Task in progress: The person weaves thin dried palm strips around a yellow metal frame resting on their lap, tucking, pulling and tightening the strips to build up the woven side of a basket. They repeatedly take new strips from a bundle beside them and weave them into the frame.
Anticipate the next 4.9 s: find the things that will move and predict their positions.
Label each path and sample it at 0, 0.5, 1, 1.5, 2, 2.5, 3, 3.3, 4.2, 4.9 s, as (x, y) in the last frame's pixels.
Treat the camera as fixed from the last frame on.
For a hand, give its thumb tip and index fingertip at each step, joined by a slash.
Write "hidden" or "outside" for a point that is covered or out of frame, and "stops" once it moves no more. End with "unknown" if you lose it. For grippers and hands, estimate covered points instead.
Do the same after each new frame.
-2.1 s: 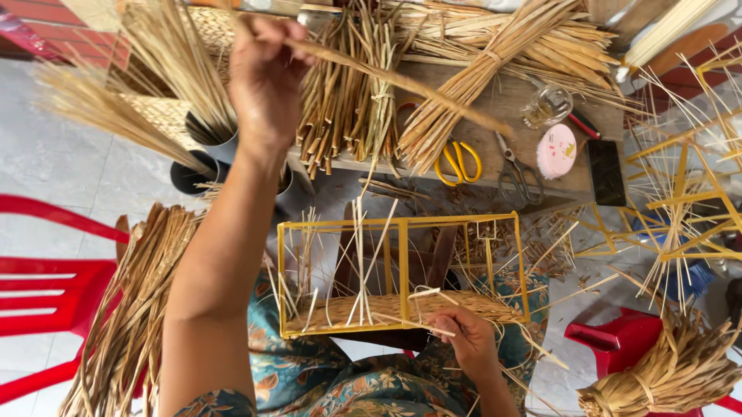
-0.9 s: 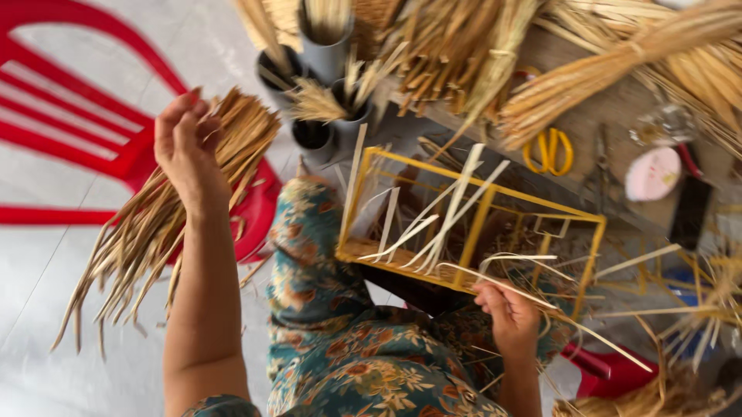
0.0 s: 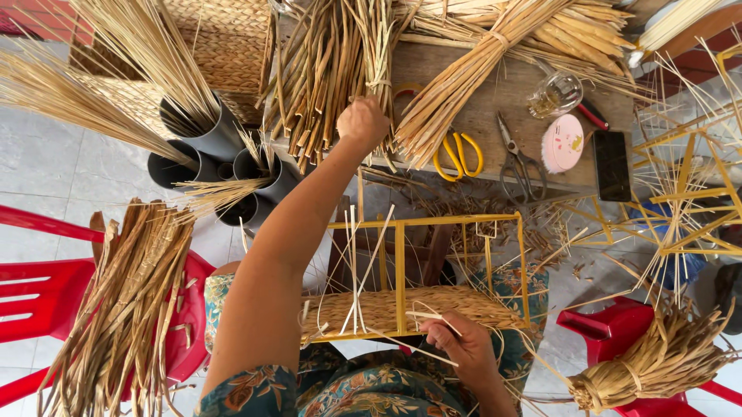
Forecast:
yellow metal basket frame with partial weaving: (401, 278) (401, 278) (402, 300) (402, 300) (402, 300) (402, 300) (400, 297) (398, 294) (399, 288) (398, 287)
pale greenish-tan dried palm strip: (362, 137) (318, 168) outside outside (536, 415) (479, 399) (438, 388) (333, 378) (325, 373) (322, 369)
left hand: (388, 109)/(374, 97) (344, 133)/(348, 127) outside outside outside (264, 373)/(258, 353) (285, 350)/(270, 330) (284, 349)/(267, 315) (289, 343)/(268, 316) (287, 344)/(271, 316)
right hand: (435, 327)/(425, 327) (438, 326)/(429, 320) outside outside outside/(690, 412) outside outside/(376, 406) (333, 380)/(335, 390) (323, 374)/(327, 380) (323, 372)/(330, 378)

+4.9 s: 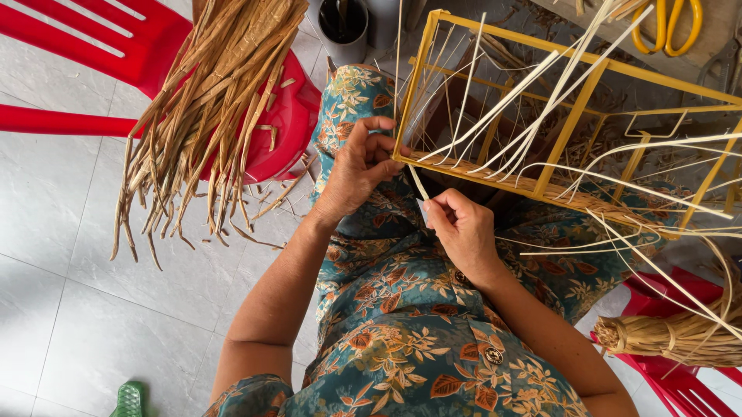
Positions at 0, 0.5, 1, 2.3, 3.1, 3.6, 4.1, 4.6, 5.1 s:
pale greenish-tan dried palm strip: (427, 199) (425, 199) (424, 198) (433, 201) (427, 209) (424, 208) (419, 208) (427, 209) (408, 179)
left hand: (397, 163)/(390, 127) (399, 162)/(390, 134) (400, 163)/(391, 135) (401, 162)/(394, 135) (401, 162)/(393, 134) (403, 161)/(392, 135) (390, 148)/(405, 135) (398, 142)/(405, 145) (369, 143)/(376, 141)
right hand: (427, 202)/(430, 210) (423, 202)/(426, 209) (422, 197)/(423, 205) (432, 189)/(412, 202) (422, 182)/(409, 195) (419, 177)/(407, 190) (414, 170)/(396, 170) (417, 173)/(403, 175) (407, 179)/(401, 177)

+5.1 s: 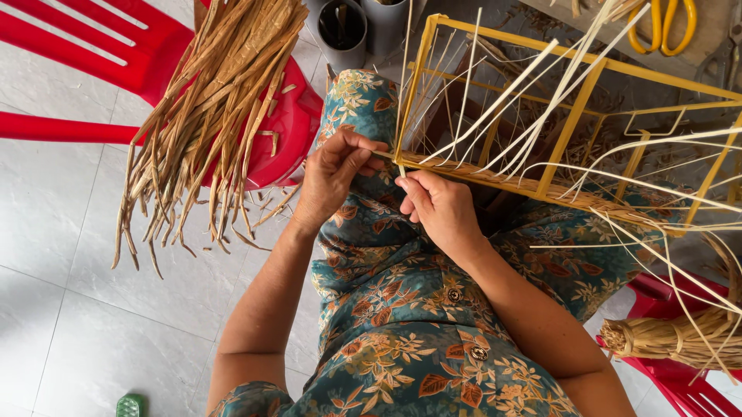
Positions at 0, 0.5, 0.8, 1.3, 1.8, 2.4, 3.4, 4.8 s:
yellow metal basket frame with partial weaving: (570, 130) (570, 126) (573, 126) (586, 120) (582, 122) (582, 122) (571, 135) (572, 130)
pale greenish-tan dried palm strip: (406, 183) (389, 214) (356, 221) (458, 41) (461, 25) (457, 38) (463, 73) (421, 91)
left hand: (366, 147)/(373, 146) (390, 164)/(392, 155) (394, 169)/(394, 158) (386, 149)/(395, 142) (401, 126)/(404, 87) (405, 68)/(406, 44) (400, 166)/(398, 154) (399, 167)/(394, 147)
right hand: (405, 183)/(399, 181) (378, 248)/(375, 230) (359, 260)/(340, 249) (467, 4)/(458, 9) (483, 9)/(465, 8) (466, 23)/(457, 25) (503, 56)/(490, 17) (416, 111)/(415, 112)

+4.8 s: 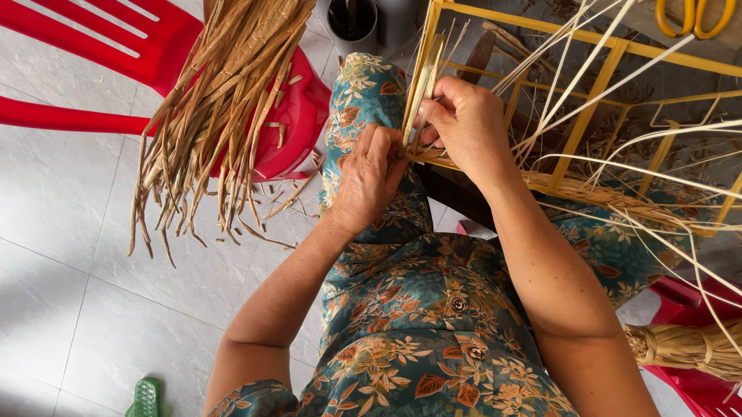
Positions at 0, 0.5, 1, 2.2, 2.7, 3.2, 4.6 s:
pale greenish-tan dried palm strip: (427, 81) (431, 86) (420, 91) (409, 262) (466, 280) (449, 58) (437, 87)
left hand: (403, 162)/(398, 140) (407, 160)/(406, 145) (399, 163)/(403, 146) (405, 151)/(400, 142) (401, 160)/(415, 150) (406, 159)/(420, 143) (408, 158)/(404, 140)
right hand: (421, 102)/(420, 104) (428, 108)/(424, 104) (420, 134)/(422, 114) (413, 213)/(391, 199) (424, 244)/(418, 229) (458, 26)/outside (438, 70)/(429, 71)

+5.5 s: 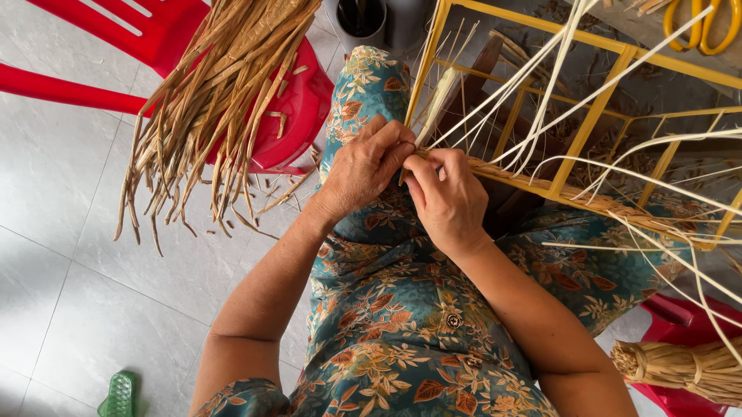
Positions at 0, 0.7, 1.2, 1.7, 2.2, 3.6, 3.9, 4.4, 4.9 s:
pale greenish-tan dried palm strip: (438, 104) (408, 246) (431, 248) (466, 149) (313, 110) (471, 65) (455, 86) (454, 96) (446, 116)
left hand: (411, 147)/(406, 142) (413, 147)/(407, 142) (408, 167)/(431, 143) (416, 160)/(419, 144) (415, 156)/(421, 147) (423, 152)/(422, 141) (420, 152)/(421, 143) (426, 162)/(415, 145) (422, 165)/(418, 145)
right hand: (409, 175)/(408, 160) (413, 210)/(397, 198) (419, 224)/(415, 212) (495, 164)/(504, 137) (446, 156)/(433, 120) (497, 30)/(488, 23) (468, 62)/(459, 77) (462, 72)/(454, 88) (459, 112)/(458, 93)

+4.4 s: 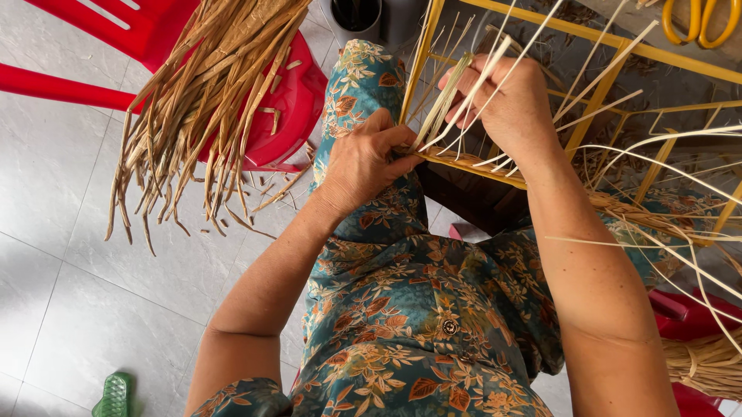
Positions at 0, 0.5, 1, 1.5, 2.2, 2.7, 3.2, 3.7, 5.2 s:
pale greenish-tan dried palm strip: (448, 93) (440, 113) (434, 110) (418, 240) (421, 242) (442, 190) (435, 45) (450, 90) (431, 114)
left hand: (420, 160)/(409, 143) (415, 163)/(411, 143) (412, 146)/(409, 139) (414, 143)/(408, 139) (409, 139)/(416, 143) (416, 154)/(416, 142) (426, 127)/(419, 127) (422, 163)/(418, 146) (419, 150)/(407, 143)
right hand: (456, 69)/(448, 85) (452, 109)/(451, 90) (425, 179)/(413, 169) (441, 250)/(433, 241) (403, 220)/(392, 220) (442, 151)/(413, 167) (460, 107)/(441, 78) (464, 60)/(451, 62) (460, 181)/(467, 177)

